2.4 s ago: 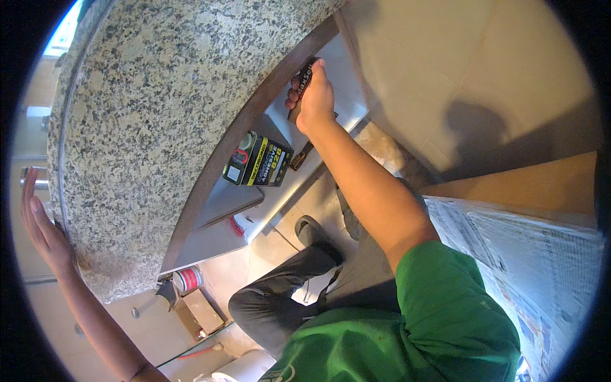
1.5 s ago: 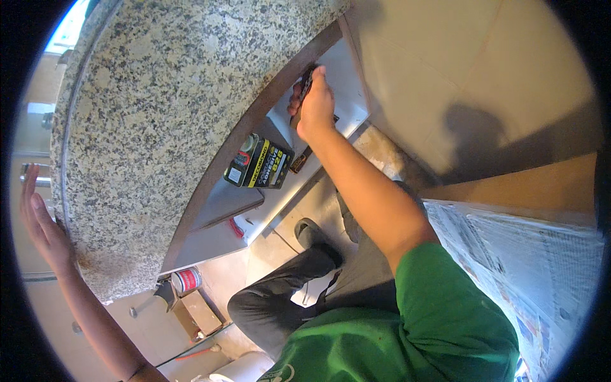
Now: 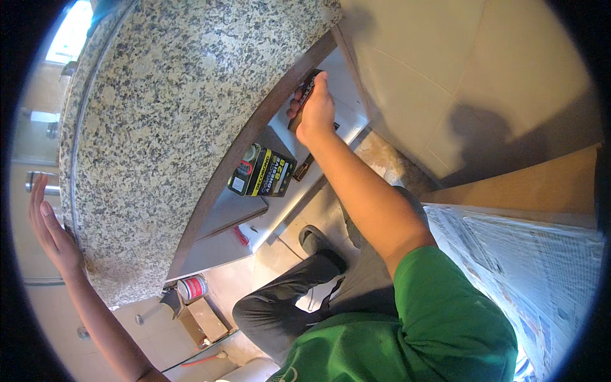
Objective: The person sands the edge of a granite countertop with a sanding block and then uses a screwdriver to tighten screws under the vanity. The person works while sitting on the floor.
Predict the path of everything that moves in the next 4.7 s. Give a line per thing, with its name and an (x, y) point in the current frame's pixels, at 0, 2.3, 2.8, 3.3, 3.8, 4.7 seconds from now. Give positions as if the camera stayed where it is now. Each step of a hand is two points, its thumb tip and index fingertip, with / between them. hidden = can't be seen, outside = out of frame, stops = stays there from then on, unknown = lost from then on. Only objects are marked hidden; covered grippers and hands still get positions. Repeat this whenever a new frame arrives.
dark flat MaxSell sanding block: (304, 99) (318, 89) (338, 84) (330, 83) (335, 82) (319, 92)
right hand: (323, 72)/(305, 84) (334, 60)/(318, 73) (348, 48)/(344, 60) (329, 61)/(327, 61) (332, 59)/(331, 62) (337, 58)/(315, 72)

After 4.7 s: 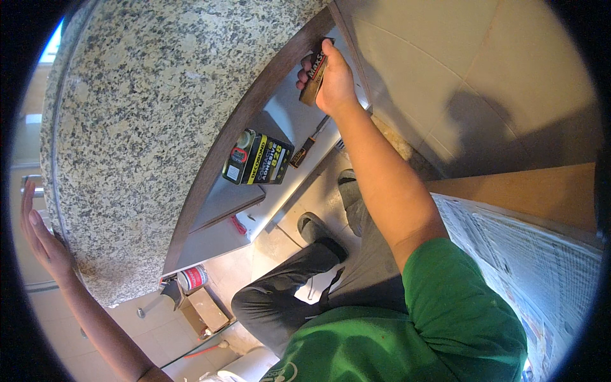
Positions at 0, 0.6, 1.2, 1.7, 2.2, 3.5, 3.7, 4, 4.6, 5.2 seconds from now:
dark flat MaxSell sanding block: (315, 74) (311, 75) (311, 73) (311, 71) (308, 70) (338, 56) (337, 55) (343, 52) (337, 94) (73, 183)
right hand: (334, 38)/(311, 54) (334, 41)/(309, 60) (334, 39)/(309, 59) (331, 40)/(305, 57) (331, 38)/(303, 54) (331, 34)/(331, 40) (332, 33)/(331, 35) (334, 37)/(337, 35) (328, 71)/(329, 78) unknown

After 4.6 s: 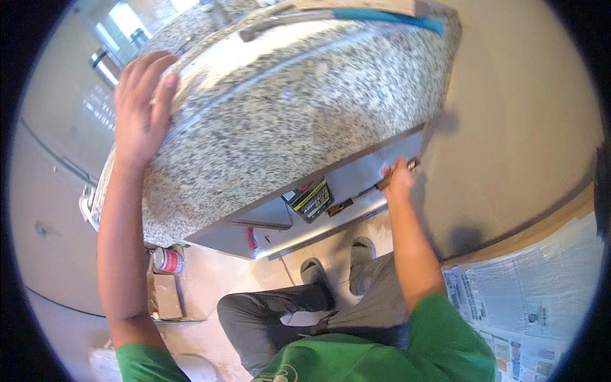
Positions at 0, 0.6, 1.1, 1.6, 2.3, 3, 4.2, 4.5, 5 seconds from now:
dark flat MaxSell sanding block: (397, 175) (345, 127) outside outside outside outside (128, 88) (130, 99) (120, 126)
left hand: (170, 74)/(170, 57) (180, 65)/(176, 52) (180, 62)/(179, 54) (181, 64)/(178, 55) (179, 66)/(179, 56) (182, 64)/(177, 54) (190, 70)/(197, 36) (192, 78)/(204, 40) (185, 81)/(193, 36)
right hand: (399, 157)/(397, 161) (345, 73)/(305, 99) outside outside outside (246, 1)/outside (119, 105)/(112, 82) (132, 108)/(124, 89) (128, 133)/(116, 125)

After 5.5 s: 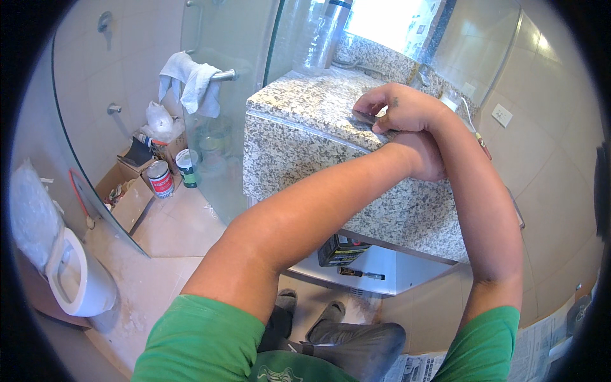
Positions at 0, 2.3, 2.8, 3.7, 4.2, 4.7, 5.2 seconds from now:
chisel with black and yellow handle: (361, 273) (361, 273) (362, 275) (362, 290) (346, 290) (331, 292) (330, 292)
right hand: (379, 130)/(360, 111) (357, 280)/(355, 282) (352, 269)/(347, 275) (354, 285)/(350, 287) (326, 289)/(328, 287) (315, 290)/(314, 295) (317, 289)/(315, 296)

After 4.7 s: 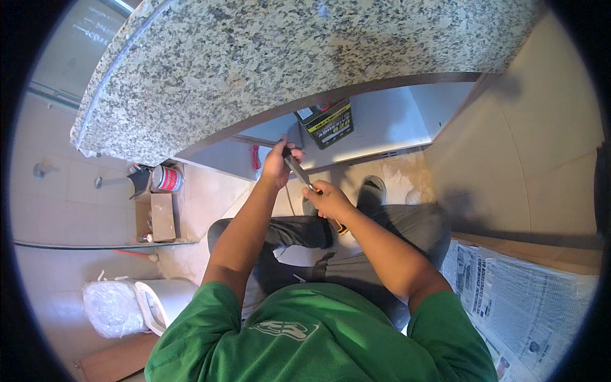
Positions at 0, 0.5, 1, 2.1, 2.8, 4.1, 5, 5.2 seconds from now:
chisel with black and yellow handle: (314, 189) (314, 188) (328, 169) (352, 159) (374, 146) (409, 124) (412, 114) (409, 115)
left hand: (282, 136)/(292, 148) (280, 141)/(284, 150) (269, 130)/(272, 137) (321, 160)/(324, 164) (354, 179)/(349, 160) (399, 142)/(397, 130) (404, 132)/(399, 118) (402, 135)/(397, 121)
right hand: (304, 192)/(311, 196) (306, 189)/(313, 196) (320, 164)/(322, 174) (346, 146)/(344, 155) (372, 135)/(366, 141) (450, 100)/(427, 99) (447, 89)/(425, 93) (445, 91)/(424, 95)

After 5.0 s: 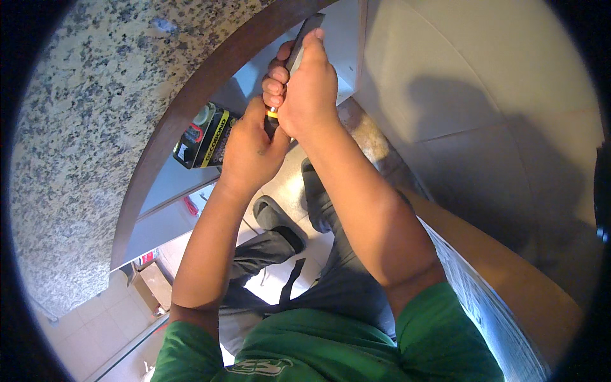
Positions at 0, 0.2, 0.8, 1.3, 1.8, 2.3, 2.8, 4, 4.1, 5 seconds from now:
right hand: (316, 30)/(284, 56) (313, 35)/(282, 61) (317, 29)/(287, 57) (323, 28)/(291, 56) (320, 29)/(285, 55) (317, 25)/(296, 31) (312, 24)/(295, 35) (316, 20)/(297, 36) (312, 23)/(297, 31) (309, 26)/(291, 37)

